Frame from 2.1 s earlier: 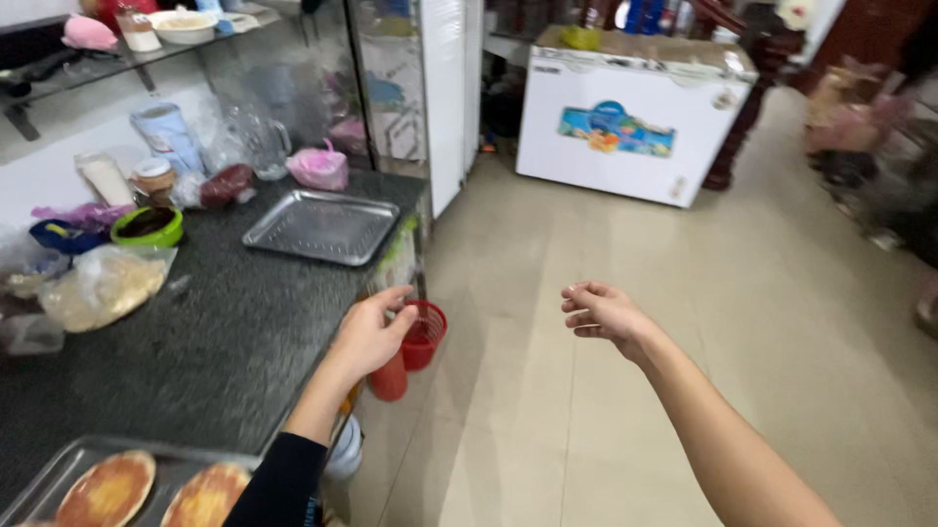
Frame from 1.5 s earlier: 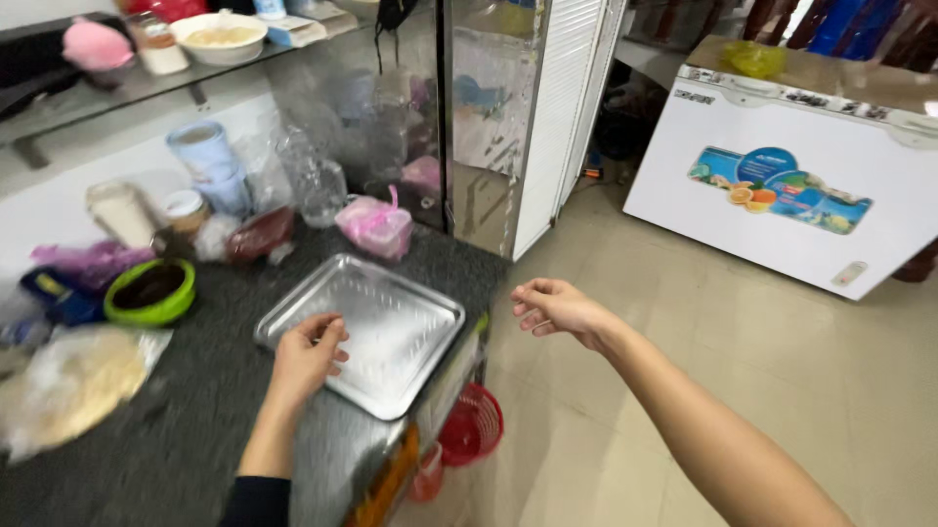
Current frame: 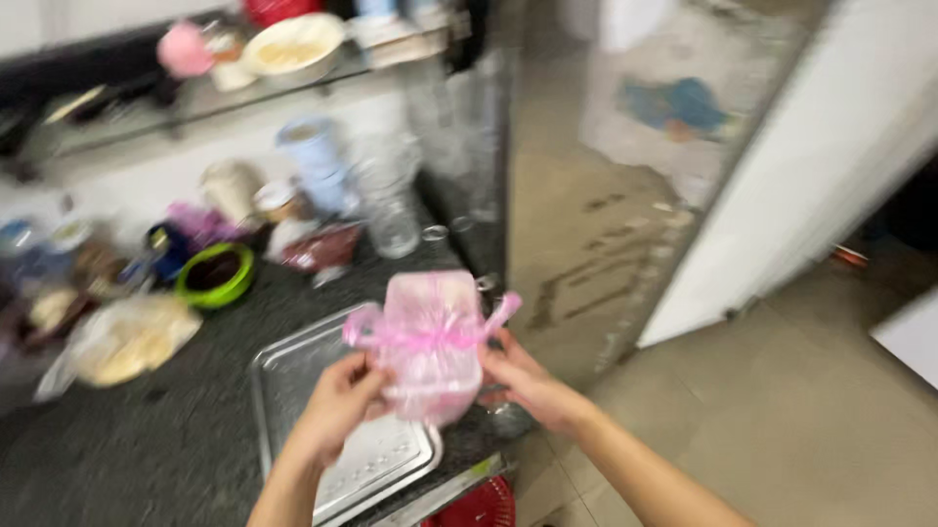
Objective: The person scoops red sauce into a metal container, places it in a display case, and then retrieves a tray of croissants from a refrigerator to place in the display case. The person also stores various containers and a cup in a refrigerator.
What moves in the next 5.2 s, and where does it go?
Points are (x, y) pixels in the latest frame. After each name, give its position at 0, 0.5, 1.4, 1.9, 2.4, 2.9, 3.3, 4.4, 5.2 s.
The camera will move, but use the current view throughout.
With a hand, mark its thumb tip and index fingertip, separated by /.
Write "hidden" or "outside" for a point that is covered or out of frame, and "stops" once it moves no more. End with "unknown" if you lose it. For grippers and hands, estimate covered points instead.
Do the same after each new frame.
container in pink plastic bag: (431, 346) (717, 412) outside outside outside outside outside outside outside
left hand: (387, 373)/(392, 373) (701, 429)/(701, 433) outside outside outside outside outside outside outside
right hand: (483, 349)/(476, 328) outside outside outside outside unknown

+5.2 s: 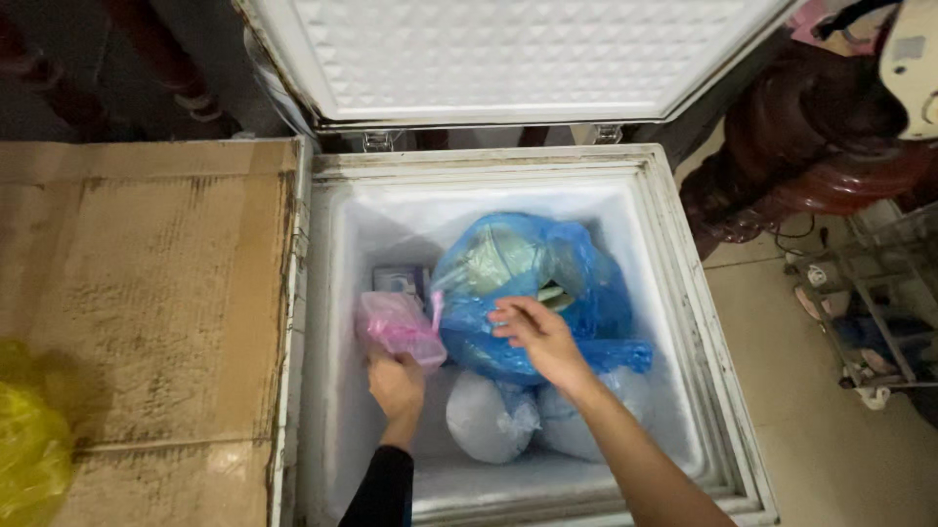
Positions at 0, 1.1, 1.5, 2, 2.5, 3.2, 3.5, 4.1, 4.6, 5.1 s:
container in pink plastic bag: (399, 329) (389, 298) (396, 265) (396, 265) (396, 265) hidden hidden hidden hidden hidden
cardboard-covered chest freezer lid: (506, 51) (506, 51) (506, 51) outside (505, 343) (498, 451) outside stops
left hand: (399, 355)/(385, 354) (424, 273)/(415, 265) unknown
right hand: (512, 311)/(500, 304) (520, 226)/(502, 219) outside unknown

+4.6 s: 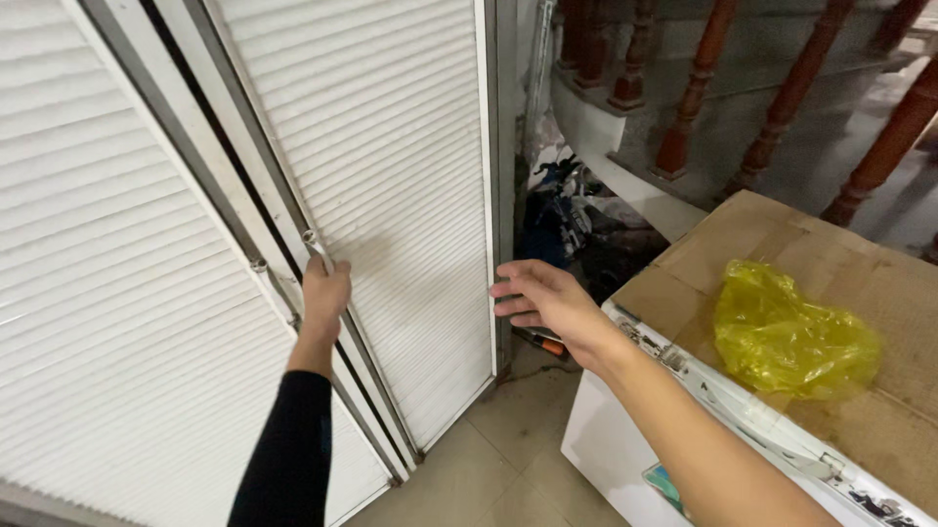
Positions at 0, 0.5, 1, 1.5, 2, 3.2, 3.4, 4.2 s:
white slatted cabinet door: (396, 212) (439, 212) (592, 212) (631, 208) (631, 113) stops
large metal baking sheet: hidden (331, 125) (331, 125) (331, 125) (331, 125) (349, 141) (357, 148) (425, 223)
white tray of ring-shaped croissants: hidden (335, 108) (335, 108) (335, 108) (335, 108) (354, 122) (359, 128) (441, 227)
left hand: (348, 250)/(338, 250) (470, 338)/(451, 302) (647, 313)/(643, 242) (715, 281)/(722, 208) (487, 221)/(481, 209) (355, 127)/(346, 135) (372, 142)/(355, 136) (451, 305)/(445, 292)
right hand: (516, 277)/(501, 275) (483, 279)/(479, 261) (672, 254)/(635, 257) (744, 309)/(711, 299) (602, 220)/(573, 204) (489, 127)/(478, 125) (502, 134)/(491, 130) (658, 195)/(601, 225)

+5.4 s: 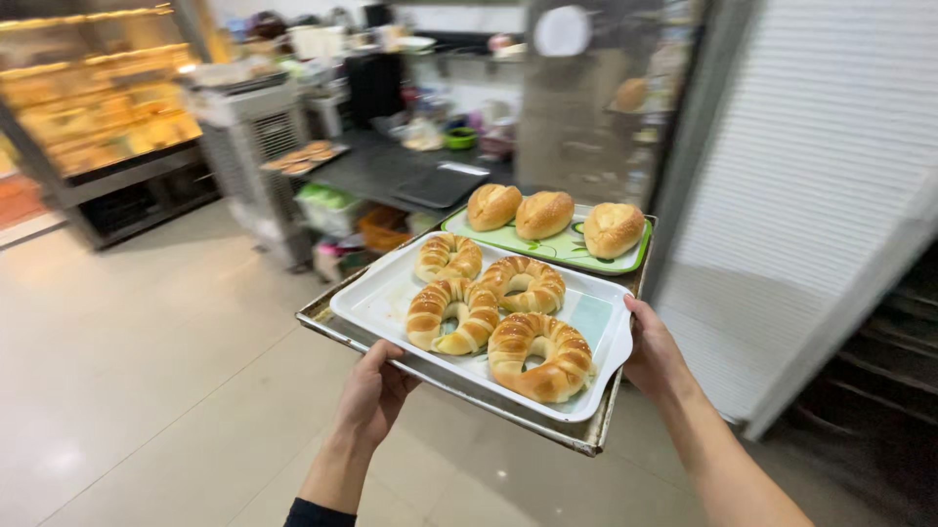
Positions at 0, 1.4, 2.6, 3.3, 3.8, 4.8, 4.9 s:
large metal baking sheet: (498, 300) (310, 157) (318, 97) (318, 97) (318, 97) hidden hidden
white tray of ring-shaped croissants: (487, 319) (316, 190) (355, 182) (354, 181) (321, 178) (14, 172) outside
green tray of bread rolls: (547, 230) (352, 148) (378, 140) (378, 140) (378, 140) hidden hidden
left hand: (397, 347)/(411, 336) (276, 198)/(280, 197) (329, 198)/(327, 212) (345, 187)/(345, 192) (286, 172)/(289, 172) outside outside
right hand: (625, 293)/(593, 294) (376, 175)/(369, 184) (397, 181)/(405, 187) (401, 176)/(404, 178) (369, 151)/(366, 163) (73, 149)/(68, 165) (57, 140)/(51, 157)

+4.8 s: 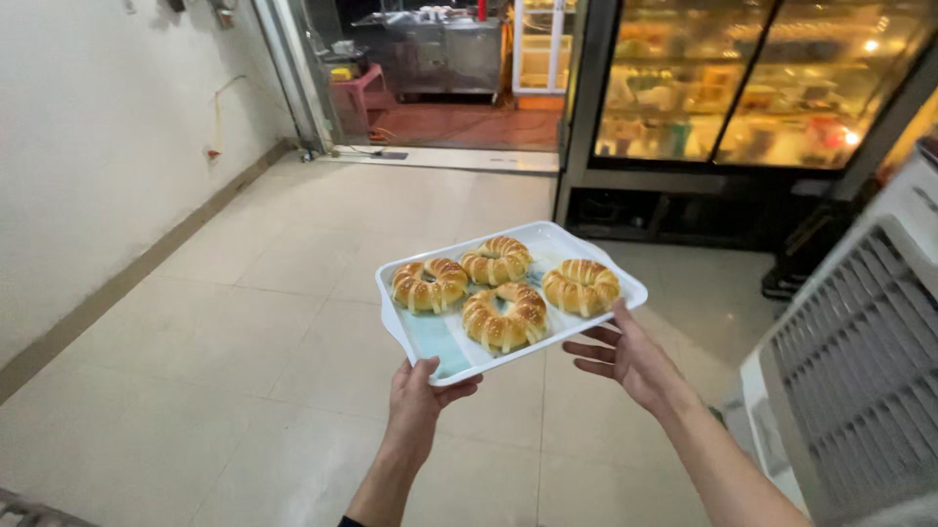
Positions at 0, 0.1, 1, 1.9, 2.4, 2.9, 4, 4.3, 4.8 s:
white tray of ring-shaped croissants: (506, 297) (485, 259) (438, 81) (479, 7) outside outside outside stops
left hand: (431, 360)/(446, 346) (409, 308)/(426, 306) (390, 91)/(397, 99) (449, 10)/(453, 15) outside outside outside outside outside
right hand: (622, 301)/(589, 314) (613, 250)/(580, 264) (509, 71)/(500, 85) outside/(518, 9) outside outside outside outside outside/(564, 4)

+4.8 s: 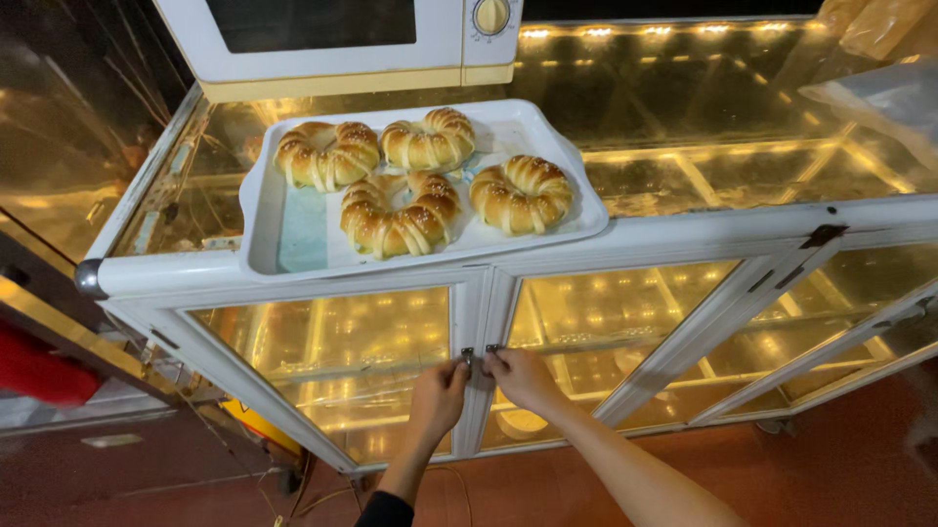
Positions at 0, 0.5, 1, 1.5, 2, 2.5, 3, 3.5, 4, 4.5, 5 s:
white tray of ring-shaped croissants: (418, 186) (418, 186) (418, 186) (418, 186) (418, 186) (359, 213) (313, 436) (395, 367) (360, 301) (359, 300) (319, 306)
white-framed glass display case door: (344, 373) (341, 381) (277, 516) (155, 525) (55, 510) (55, 510) (55, 510) (55, 510) (55, 510) (55, 510) (104, 503)
white-framed glass display case door: (594, 351) (599, 354) (719, 399) stops
left hand: (472, 352)/(474, 351) (464, 426)/(465, 429) outside/(114, 450) outside (341, 261)/(333, 244) (223, 239)/(271, 225) outside (313, 418)/(336, 416) (290, 325)/(301, 339) (302, 332)/(318, 355) outside
right hand: (480, 347)/(483, 362) (506, 420)/(527, 432) (528, 427)/(522, 412) (370, 338)/(346, 323) (518, 273)/(496, 270) (601, 301)/(579, 291) (536, 372)/(502, 388) (521, 385)/(506, 388) (457, 330)/(458, 313) (468, 328)/(475, 323) (401, 333)/(392, 322)

